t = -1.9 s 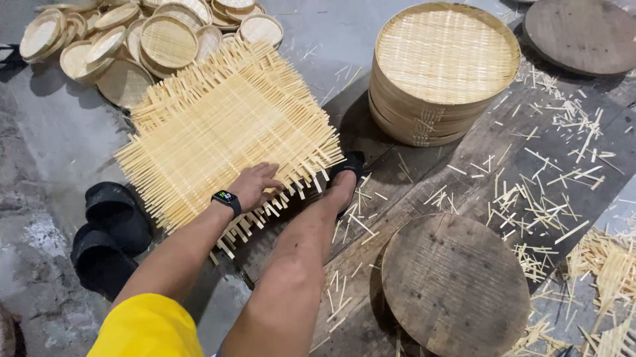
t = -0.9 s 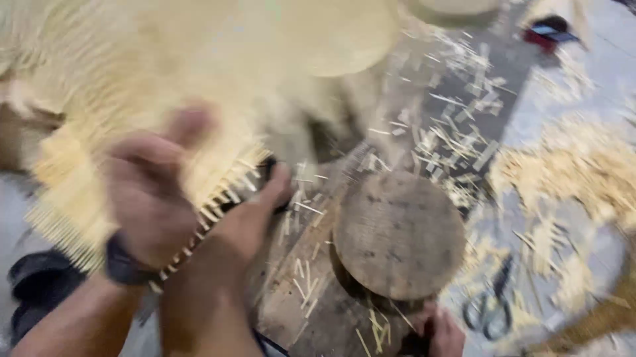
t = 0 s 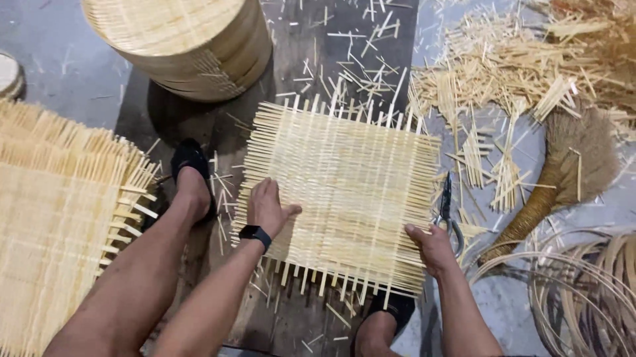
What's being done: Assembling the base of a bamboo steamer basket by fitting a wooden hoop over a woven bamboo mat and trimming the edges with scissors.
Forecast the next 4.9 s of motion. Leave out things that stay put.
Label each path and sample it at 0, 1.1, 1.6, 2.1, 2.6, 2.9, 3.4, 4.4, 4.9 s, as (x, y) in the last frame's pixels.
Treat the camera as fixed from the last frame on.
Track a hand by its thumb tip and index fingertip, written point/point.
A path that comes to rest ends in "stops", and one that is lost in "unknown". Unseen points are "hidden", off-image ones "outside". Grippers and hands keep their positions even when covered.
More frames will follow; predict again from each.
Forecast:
thin bamboo hoop: hidden hidden (556, 320) (551, 320) (622, 288) (496, 226) (399, 297) outside outside
left hand: (295, 204)/(272, 180) (316, 244)/(344, 218) (319, 247)/(348, 215) (316, 245)/(346, 213) (339, 239)/(358, 202) (451, 211)/(449, 195) (343, 190)/(324, 220) (258, 281)/(260, 306) (251, 278)/(251, 308)
right hand: (408, 227)/(406, 222) (404, 223)/(403, 218) outside (457, 310)/(468, 308) (573, 328)/(577, 323) (536, 242)/(533, 225) (400, 193)/(437, 207) (282, 283)/(321, 277) (261, 295)/(293, 284)

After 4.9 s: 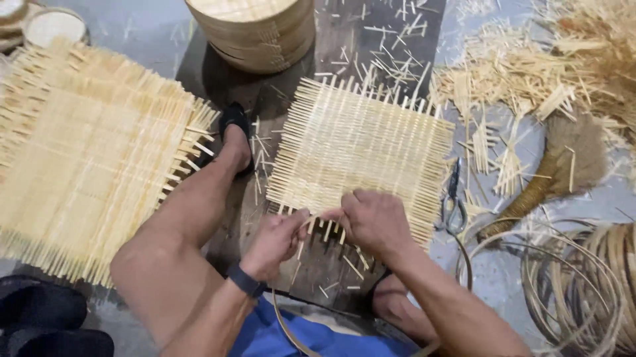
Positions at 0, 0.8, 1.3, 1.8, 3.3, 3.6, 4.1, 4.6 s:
thin bamboo hoop: (372, 293) (368, 295) (354, 217) (396, 280) (359, 155) (360, 159) (362, 178) (364, 171)
left hand: (304, 214)/(303, 239) (300, 215)/(294, 242) (265, 195)/(268, 212) (339, 196)/(332, 220) (259, 130)/(272, 139) (266, 115)/(279, 126) (274, 130)/(284, 144) (275, 134)/(284, 146)
right hand: (326, 217)/(352, 213) (312, 227)/(341, 218) (418, 166)/(429, 156) (357, 198)/(386, 198) (477, 204)/(461, 206) (457, 175)/(463, 160) (475, 163)/(464, 178) (478, 165)/(453, 179)

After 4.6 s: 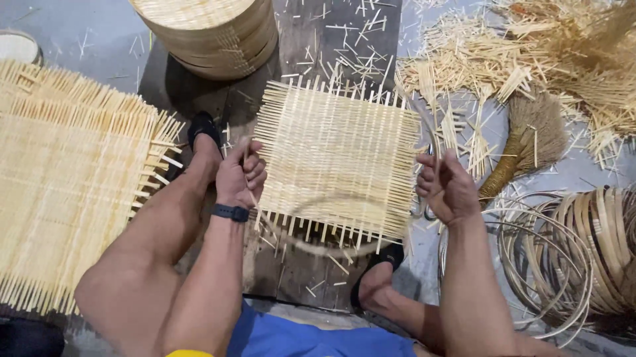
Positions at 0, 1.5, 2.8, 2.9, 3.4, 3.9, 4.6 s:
square woven bamboo mat: (336, 161) (336, 161) (336, 161) (336, 161) (336, 161) (345, 136) (340, 137)
thin bamboo hoop: (340, 167) (336, 162) (336, 164) (336, 165) (336, 166) (345, 146) (340, 145)
left hand: (246, 139)/(257, 150) (275, 157)/(272, 151) (278, 162)/(273, 157) (279, 163)/(274, 159) (275, 161)/(272, 158) (342, 102)/(339, 90) (339, 100)/(341, 100)
right hand: (447, 149)/(425, 164) (398, 173)/(402, 169) (395, 174)/(399, 173) (395, 175)/(399, 175) (395, 178)/(398, 178) (326, 197)/(320, 171) (345, 123)/(348, 111)

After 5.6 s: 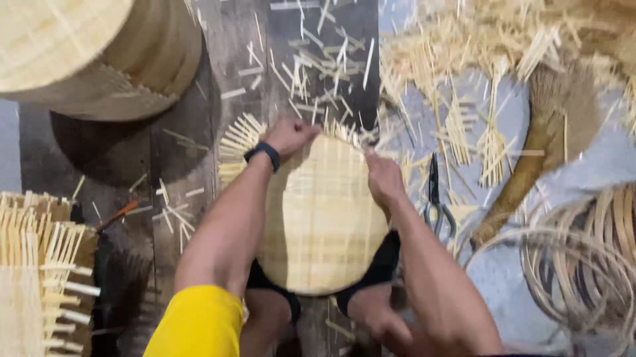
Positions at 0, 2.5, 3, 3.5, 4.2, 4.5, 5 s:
square woven bamboo mat: (323, 210) (300, 206) (307, 204) (304, 215) (305, 207) (300, 200) (300, 201)
thin bamboo hoop: (323, 213) (304, 215) (309, 212) (304, 216) (307, 205) (301, 201) (302, 201)
large black scissors: hidden hidden hidden hidden (411, 199) (458, 170) (459, 172)
left hand: (317, 129)/(305, 140) (305, 181)/(289, 151) (289, 281)/(304, 273) (306, 222)/(256, 207) (287, 218)/(251, 186) stops

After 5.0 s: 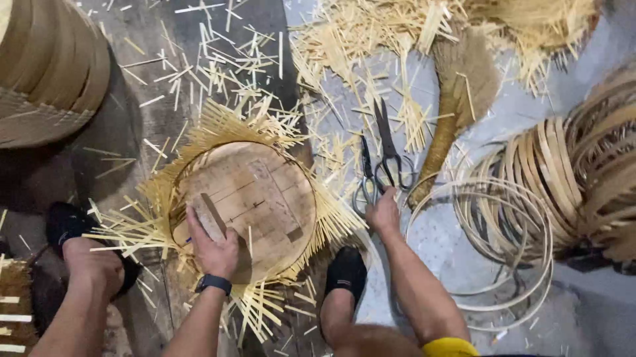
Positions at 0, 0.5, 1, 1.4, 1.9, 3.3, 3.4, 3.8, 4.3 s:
square woven bamboo mat: (244, 212) (238, 194) (230, 206) (236, 226) (246, 231) (247, 223) (247, 224) (253, 228) (254, 226)
thin bamboo hoop: (244, 212) (238, 194) (232, 207) (236, 224) (246, 231) (247, 223) (247, 224) (253, 230) (255, 231)
round wooden mold board: (245, 212) (240, 194) (232, 207) (238, 224) (246, 231) (248, 224) (248, 225) (254, 230) (255, 231)
large black scissors: (390, 154) (390, 154) (390, 154) (390, 154) (390, 154) (325, 196) (326, 194) (321, 181) (323, 182)
small grey-handled scissors: (368, 178) (519, 348) hidden hidden hidden hidden hidden hidden hidden
left hand: (229, 231)/(186, 208) (227, 217)/(186, 197) (223, 225)/(172, 210) (219, 244)/(180, 218) (230, 248)/(208, 212) (290, 243)/(272, 197) (291, 247)/(272, 199) (290, 253)/(278, 205) (276, 259)/(282, 222)
right hand: (371, 208)/(389, 192) outside/(497, 356) (474, 356)/(494, 353) (259, 228)/(260, 180) (277, 224)/(274, 187) (340, 225)/(351, 213) (341, 220)/(355, 209) (341, 199)/(352, 190) (342, 197)/(350, 191)

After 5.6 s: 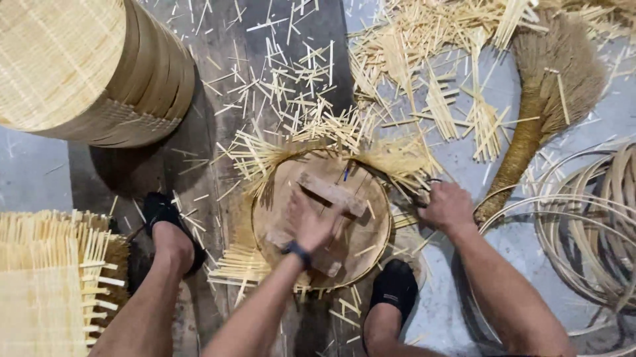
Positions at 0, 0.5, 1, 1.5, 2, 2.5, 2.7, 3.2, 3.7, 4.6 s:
large black scissors: (409, 190) (405, 193) (396, 182) (394, 182) (398, 187) (398, 176) (380, 171) stops
left hand: (344, 214)/(298, 189) (370, 214)/(312, 182) (369, 233)/(323, 182) (354, 250)/(335, 189) (342, 253)/(349, 198) (330, 248)/(347, 215) (334, 257)/(348, 217) (323, 250)/(348, 228) (316, 263)/(345, 248) (365, 212)/(309, 185)
right hand: (414, 203)/(430, 193) (421, 214)/(428, 199) (415, 203)/(418, 189) (422, 198)/(429, 189) (398, 182)/(406, 175) (403, 203)/(411, 195) (404, 224)/(411, 215) (414, 247)/(421, 237) (411, 261)/(418, 251) (420, 252)/(426, 245)

